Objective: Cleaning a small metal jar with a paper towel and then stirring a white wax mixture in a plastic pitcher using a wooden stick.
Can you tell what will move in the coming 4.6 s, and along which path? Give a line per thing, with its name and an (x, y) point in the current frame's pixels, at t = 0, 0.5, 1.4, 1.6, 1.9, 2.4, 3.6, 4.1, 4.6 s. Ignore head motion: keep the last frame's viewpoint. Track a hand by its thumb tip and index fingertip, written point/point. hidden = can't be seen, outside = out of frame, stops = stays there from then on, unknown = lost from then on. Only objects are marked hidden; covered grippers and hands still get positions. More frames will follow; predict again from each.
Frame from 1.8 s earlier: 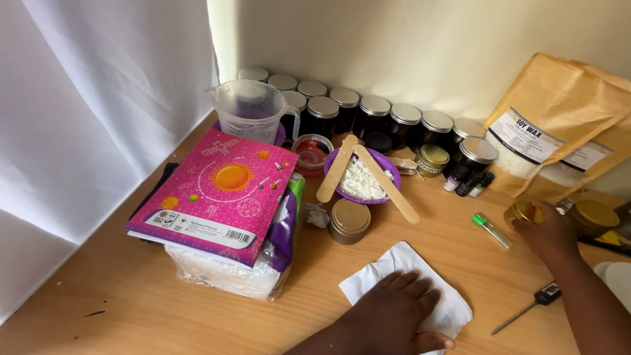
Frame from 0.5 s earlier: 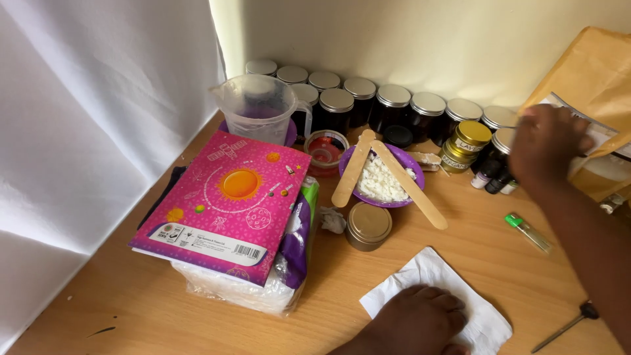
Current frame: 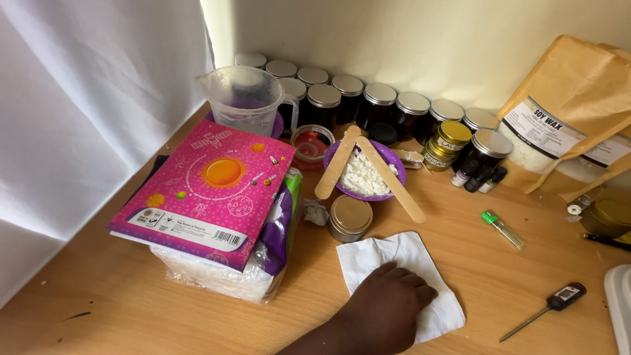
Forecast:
white paper towel: (400, 281) (395, 306) outside stops
gold metal jar: (603, 221) (615, 220) (436, 287) (439, 287) (440, 281) (425, 299) (396, 234) (445, 268) (448, 263)
gold metal lid: (612, 211) (562, 229) (456, 268) (458, 267) (464, 264) (494, 260) (445, 265) (428, 273) (435, 266)
left hand: (410, 322)/(435, 297) (427, 307)/(439, 292) (458, 319)/(432, 241) (460, 306)/(434, 245) (451, 274)/(431, 268) (380, 280)/(431, 249) (394, 231)/(393, 203) (436, 278)/(429, 222) (428, 274)/(409, 211)

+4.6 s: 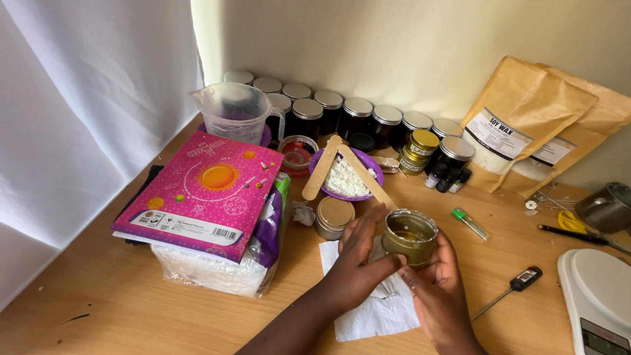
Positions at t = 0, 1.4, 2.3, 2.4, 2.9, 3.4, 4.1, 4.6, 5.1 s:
gold metal jar: (409, 238) (425, 228) stops
bronze metal jar: (334, 224) (422, 253) (441, 242) (450, 235) (442, 249) (415, 247) (401, 253) (451, 234) (476, 243)
bronze metal lid: (335, 212) (402, 251) (348, 211) (351, 211) (381, 232) (392, 259) hidden hidden hidden
left hand: (399, 259)/(383, 207) (419, 280)/(396, 224) (348, 202)/(357, 213) (345, 197)/(359, 205) (366, 215)/(382, 218) (357, 218)/(402, 240) (354, 214)/(402, 238) (355, 215)/(398, 238) (358, 216)/(389, 233)
right hand: (401, 269)/(427, 221) (450, 244)/(404, 242) (467, 235)/(444, 226) (477, 233)/(453, 223) (423, 271)/(459, 220) (401, 268)/(423, 222) (388, 277)/(406, 234) (428, 252)/(471, 218) (454, 248)/(516, 236)

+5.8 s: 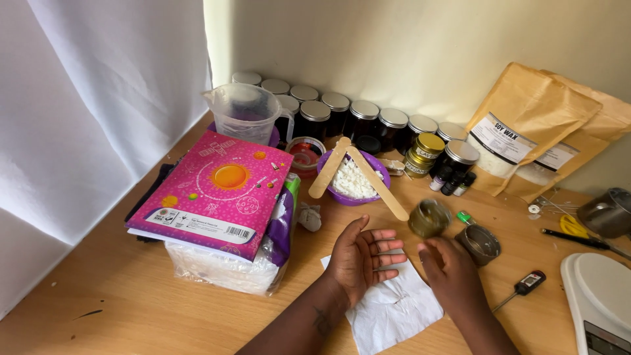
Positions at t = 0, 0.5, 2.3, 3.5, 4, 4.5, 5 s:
white paper towel: (390, 303) (390, 303) (387, 265) (360, 237) (340, 246) (331, 248) (331, 248)
gold metal jar: (429, 218) (421, 193) stops
bronze metal jar: (477, 245) (476, 243) (468, 210) stops
left hand: (365, 216)/(395, 233) (364, 216)/(394, 233) (380, 250)/(377, 259) (377, 263)/(361, 232) (345, 246)/(351, 235) (378, 232)/(371, 243) (320, 121)/(309, 114)
right hand: (421, 247)/(419, 247) (471, 247)/(480, 279) (386, 280)/(370, 252) (402, 255)/(405, 290) (421, 249)/(421, 282) (414, 253)/(406, 238) (417, 253)/(408, 234)

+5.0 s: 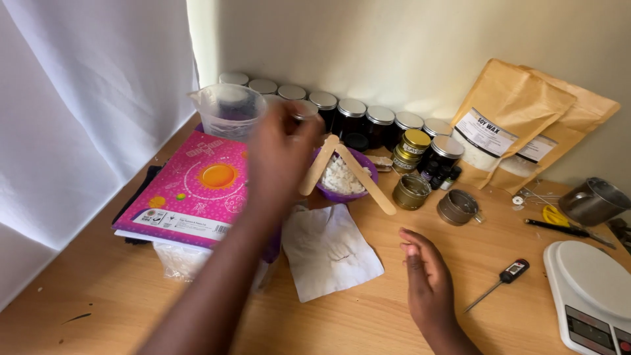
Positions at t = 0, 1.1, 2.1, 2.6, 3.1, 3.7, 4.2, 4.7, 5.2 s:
white paper towel: (330, 250) (330, 250) (330, 250) (330, 250) (333, 245) (316, 236) stops
clear plastic pitcher: (231, 112) (263, 61) (407, 253) (402, 252) (398, 251) (409, 251) (399, 275) (399, 264) (408, 277)
wooden stick: (365, 179) (365, 179) (365, 179) (365, 179) (365, 179) (383, 166) (551, 179) (511, 228) (439, 252)
left hand: (313, 123)/(302, 116) (211, 40)/(209, 36) (378, 241)/(362, 237) (339, 236)/(326, 250) (322, 246)/(321, 240) (366, 232)/(363, 249) (351, 250)/(371, 230) (350, 239)/(359, 245) (369, 253)/(381, 230)
right hand: (413, 251)/(404, 233) (432, 238)/(420, 235) (483, 244)/(465, 240) (480, 235)/(475, 241) (451, 226)/(447, 229) (415, 207)/(409, 201) (535, 249)/(517, 246) (603, 210)/(576, 197) (484, 206)/(455, 246)

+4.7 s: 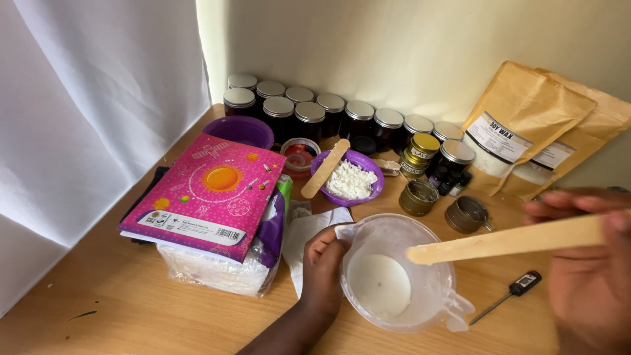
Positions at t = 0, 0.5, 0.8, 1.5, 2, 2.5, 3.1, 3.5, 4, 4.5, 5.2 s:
clear plastic pitcher: (396, 272) (403, 282) (402, 284) (400, 277) (401, 277) (401, 277) (401, 279) (402, 277) (400, 276) (392, 278) (392, 283)
wooden stick: (513, 241) (432, 263) (430, 270) (431, 279) (425, 287) (425, 283) (422, 293) (418, 287) (418, 295) (397, 285) (407, 291)
left hand: (347, 245)/(356, 251) (366, 260)/(379, 237) (364, 256)/(380, 238) (360, 260)/(380, 236) (361, 261)/(384, 240) (364, 259)/(382, 237) (361, 264)/(377, 240) (361, 263)/(380, 240) (359, 260)/(380, 239) (358, 256)/(382, 236) (358, 252)/(381, 236)
right hand: (613, 226)/(583, 210) (482, 217)/(451, 257) (445, 243)/(441, 205) (483, 291)/(495, 301) (506, 313)/(507, 323) (504, 297)/(499, 315) (494, 297)/(492, 312) (488, 296)/(491, 311) (501, 303)/(502, 310) (449, 293)/(461, 303) (467, 302)/(474, 304)

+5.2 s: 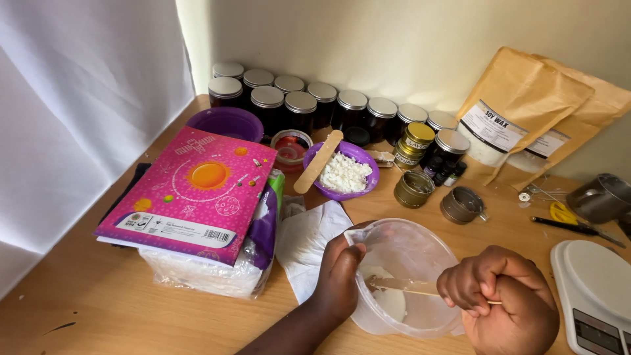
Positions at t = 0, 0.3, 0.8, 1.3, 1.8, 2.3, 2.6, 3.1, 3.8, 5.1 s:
white paper towel: (309, 245) (309, 245) (309, 245) (309, 245) (309, 245) (309, 245) (309, 245) (309, 245) (349, 225) (311, 261)
clear plastic pitcher: (404, 278) (406, 272) (405, 277) (411, 275) (405, 270) (405, 270) (403, 270) (404, 271) (420, 272) (423, 260)
wooden stick: (424, 288) (425, 285) (423, 282) (427, 287) (421, 283) (417, 286) (405, 291) (416, 288) (437, 278) (433, 266)
left hand: (365, 246)/(388, 228) (366, 240)/(381, 219) (368, 241)/(383, 222) (368, 242)/(394, 229) (358, 236)/(377, 232) (360, 238)/(381, 229) (361, 237)/(388, 231) (359, 237)/(373, 225) (353, 251)/(364, 239) (407, 257)/(407, 241)
right hand: (482, 295)/(490, 297) (480, 289)/(490, 294) (458, 253)/(467, 256) (472, 271)/(481, 279) (463, 259)/(474, 262) (451, 265)/(466, 269) (439, 279)/(459, 285) (450, 273)/(466, 276) (473, 257)/(483, 261) (454, 255)/(460, 256)

